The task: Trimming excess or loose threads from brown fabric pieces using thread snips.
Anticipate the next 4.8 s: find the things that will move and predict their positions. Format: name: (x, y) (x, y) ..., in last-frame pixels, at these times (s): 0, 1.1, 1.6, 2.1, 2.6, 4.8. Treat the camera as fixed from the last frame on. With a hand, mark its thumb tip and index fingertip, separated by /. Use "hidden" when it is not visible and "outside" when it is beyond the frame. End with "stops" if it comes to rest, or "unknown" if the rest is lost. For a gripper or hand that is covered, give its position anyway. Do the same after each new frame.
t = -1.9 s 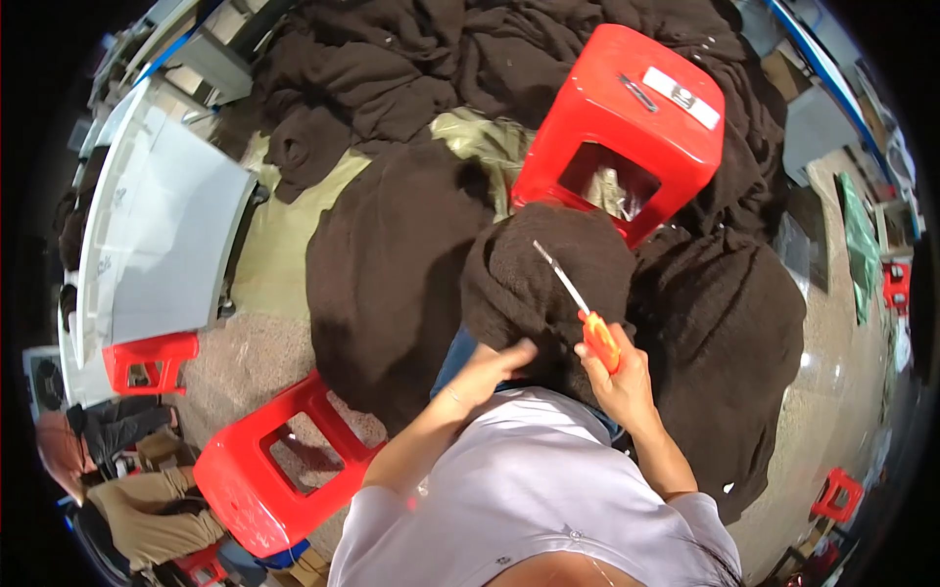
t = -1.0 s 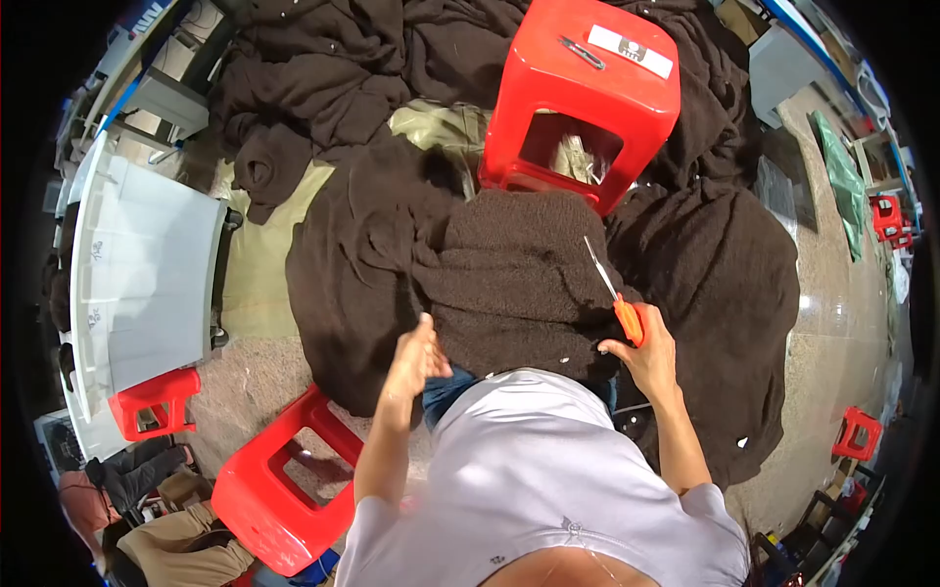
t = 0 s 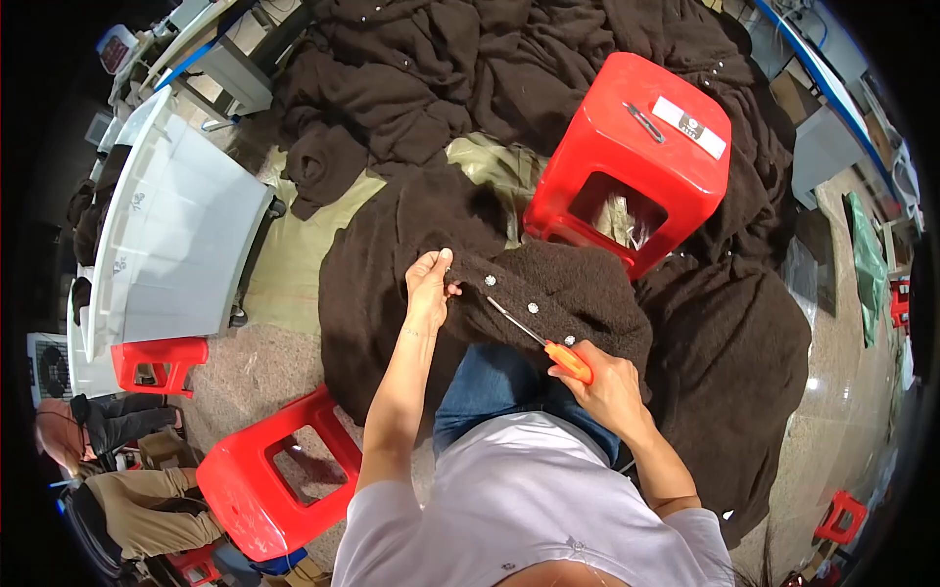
orange air blow gun: (567, 361) (568, 324) (616, 361) (605, 362) (623, 400) (719, 364)
brown buttoned knit cardigan: (536, 301) (554, 309) (556, 311) (561, 310) (557, 315) (413, 254)
left hand: (448, 247)/(451, 261) (528, 280)/(533, 285) (535, 285)/(534, 296) (516, 282)/(520, 279) (532, 289)/(532, 284) (156, 380)/(150, 361)
right hand: (555, 374)/(572, 359) (551, 332)/(561, 326) (603, 366)/(618, 362) (589, 370)/(606, 365) (611, 409)/(631, 405) (707, 356)/(722, 346)

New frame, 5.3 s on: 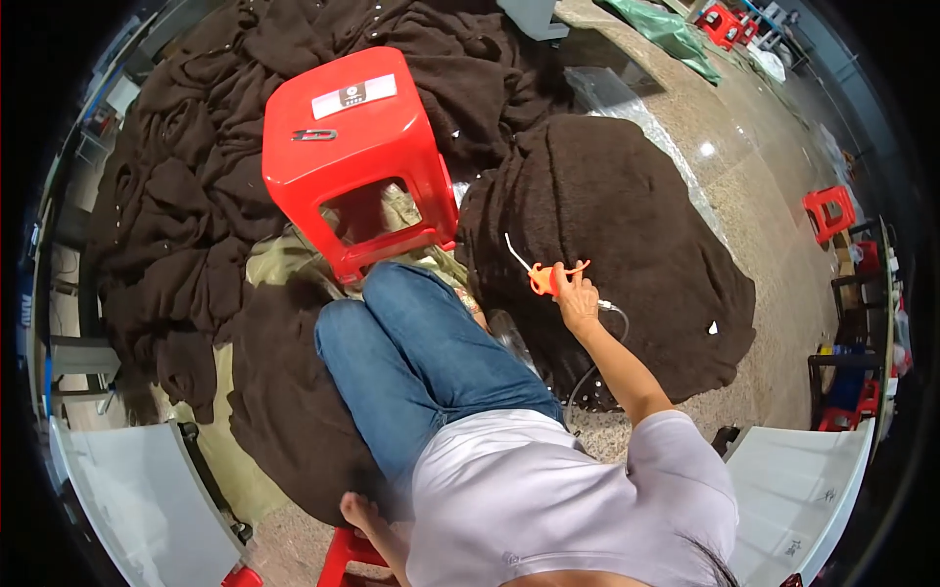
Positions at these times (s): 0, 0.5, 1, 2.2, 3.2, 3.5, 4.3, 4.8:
orange air blow gun: (549, 279) (554, 266) (417, 352) (380, 353) (418, 355) (420, 376) (398, 403) (377, 384)
brown buttoned knit cardigan: (301, 404) (282, 429) stops
brown buttoned knit cardigan: (617, 249) (617, 249) (434, 273) (374, 361) (374, 361) (384, 353) (346, 362) (329, 367)
left hand: (349, 495)/(351, 498) (334, 398)/(338, 390) (402, 275)/(444, 269) unknown
right hand: (557, 290)/(560, 263) (570, 279)/(568, 258) (458, 404)/(426, 361) (391, 382)/(368, 348) (417, 382)/(403, 337) (419, 399)/(408, 360) (399, 424)/(394, 389) (376, 405)/(385, 380)

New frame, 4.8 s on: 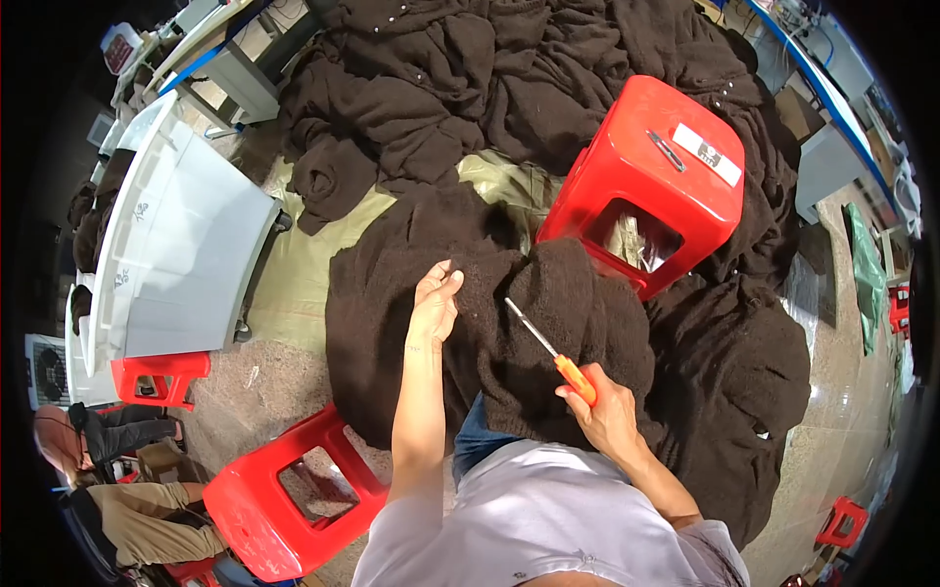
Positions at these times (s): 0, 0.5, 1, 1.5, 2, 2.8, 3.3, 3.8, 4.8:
orange air blow gun: (574, 379) (556, 389) (554, 392) (564, 399) (553, 377) (576, 412) (571, 416) (721, 366) (639, 391)
brown buttoned knit cardigan: (551, 330) (538, 325) (533, 317) (561, 321) (548, 315) (552, 336) (551, 334) (630, 356) (532, 355)
left hand: (458, 270)/(461, 259) (431, 280)/(442, 277) (418, 292)/(427, 285) (460, 298)/(466, 297) (460, 336)/(440, 281) (468, 369)/(472, 359) (453, 364)/(465, 356) (414, 391)/(395, 366) (450, 354)/(466, 343)
right hand: (560, 392)/(580, 380) (546, 407)/(568, 394) (544, 407)/(566, 396) (555, 410)/(575, 399) (542, 396)/(563, 382) (567, 428)/(586, 414) (563, 433)/(581, 418) (708, 364)/(705, 358) (613, 421)/(643, 379)

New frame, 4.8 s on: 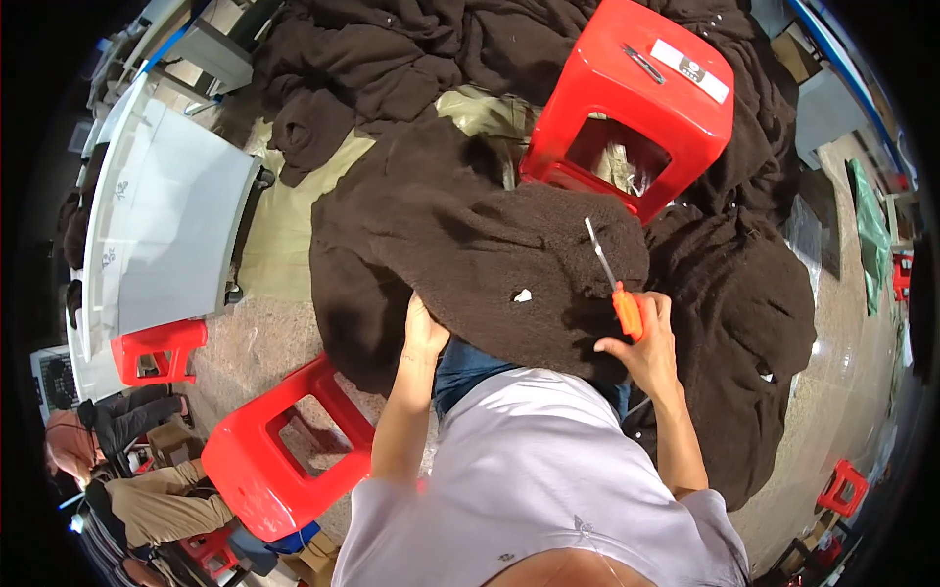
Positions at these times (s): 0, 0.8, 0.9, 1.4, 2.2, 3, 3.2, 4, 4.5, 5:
orange air blow gun: (627, 311) (676, 261) (612, 307) (518, 301) (530, 331) (565, 356) (563, 356) (595, 370) (641, 327) (669, 304)
brown buttoned knit cardigan: (507, 271) (530, 244) (530, 240) (535, 233) (536, 243) (535, 250) (546, 252) (559, 249) (541, 266) (447, 253)
left hand: (426, 280)/(443, 268) (421, 229)/(421, 220) (429, 237)/(423, 222) (430, 236)/(434, 231) (420, 250)/(422, 244) (449, 274)/(453, 279) (448, 270)/(451, 277) (486, 280)/(485, 270) (416, 244)/(432, 265) unknown
right hand: (601, 345)/(631, 298) (651, 276)/(676, 247) (595, 319)/(612, 289) (509, 315)/(534, 305) (523, 346)/(546, 335) (556, 368)/(576, 356) (556, 372)/(574, 359) (584, 384)/(604, 375) (622, 332)/(634, 330) (657, 310)/(657, 294)

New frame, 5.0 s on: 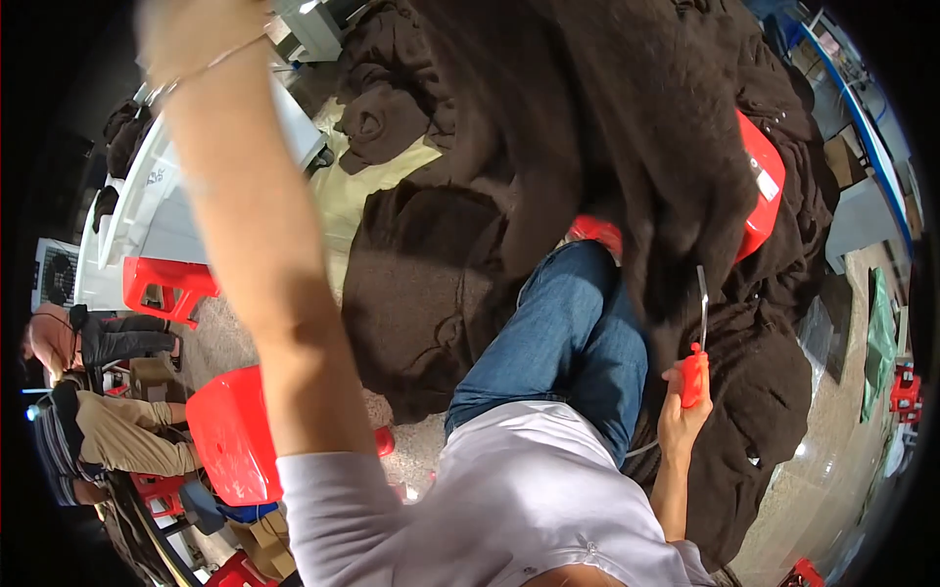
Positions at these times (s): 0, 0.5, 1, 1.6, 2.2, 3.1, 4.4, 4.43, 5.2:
orange air blow gun: (692, 376) (721, 387) (701, 396) (658, 434) (554, 393) (602, 358) (599, 389) (607, 386) (628, 408)
brown buttoned knit cardigan: (509, 286) (441, 258) (467, 249) (391, 354) stops
brown buttoned knit cardigan: (749, 418) (749, 418) (749, 418) (754, 453) (665, 324) (606, 307) (594, 318) (596, 318) (601, 324)
right hand: (680, 378)/(684, 364) (713, 389)/(733, 384) (699, 406)/(712, 399) (656, 445)/(674, 429) (542, 421)/(555, 381) (585, 369)/(606, 351) (587, 397)/(608, 394) (592, 395)/(612, 393) (613, 417)/(628, 415)

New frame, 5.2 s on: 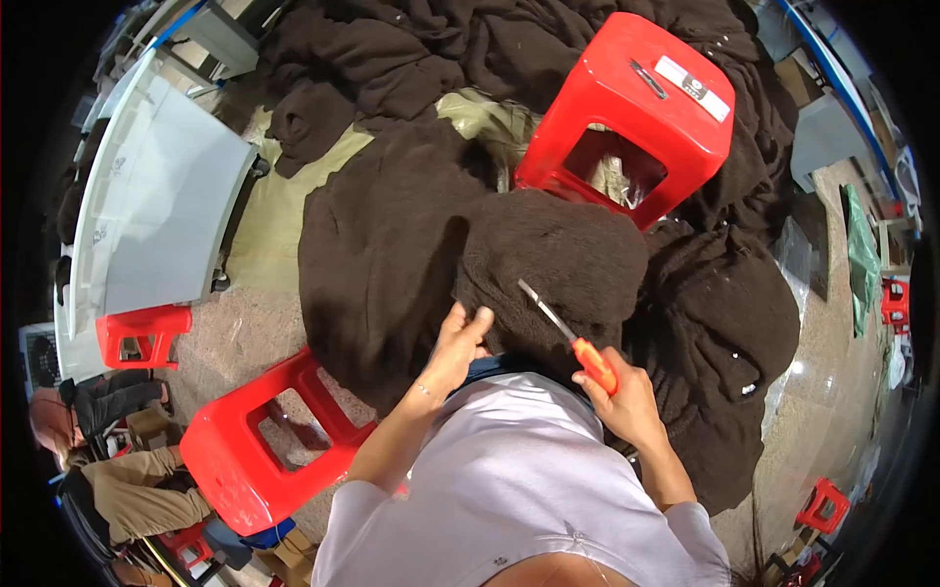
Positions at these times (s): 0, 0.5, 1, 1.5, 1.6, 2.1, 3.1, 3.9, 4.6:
orange air blow gun: (593, 364) (743, 327) (604, 289) (551, 212) (547, 213) (543, 223) (602, 276) (607, 364) (628, 307)
brown buttoned knit cardigan: (551, 276) (398, 288) (390, 319) (390, 319) (390, 319) (390, 319) (390, 319) (430, 288) (485, 246)
left hand: (492, 314)/(493, 299) (209, 276)/(196, 240) (212, 346)/(213, 349) outside outside outside (404, 361)/(410, 358) (488, 373)/(469, 374) (409, 214)/(415, 205)
right hand: (578, 377)/(596, 371) (718, 321)/(721, 309) (590, 295)/(600, 254) (548, 241)/(565, 207) (544, 244)/(562, 205) (543, 251)/(555, 220) (583, 292)/(595, 255) (602, 356)/(613, 336) (609, 325)/(631, 278)

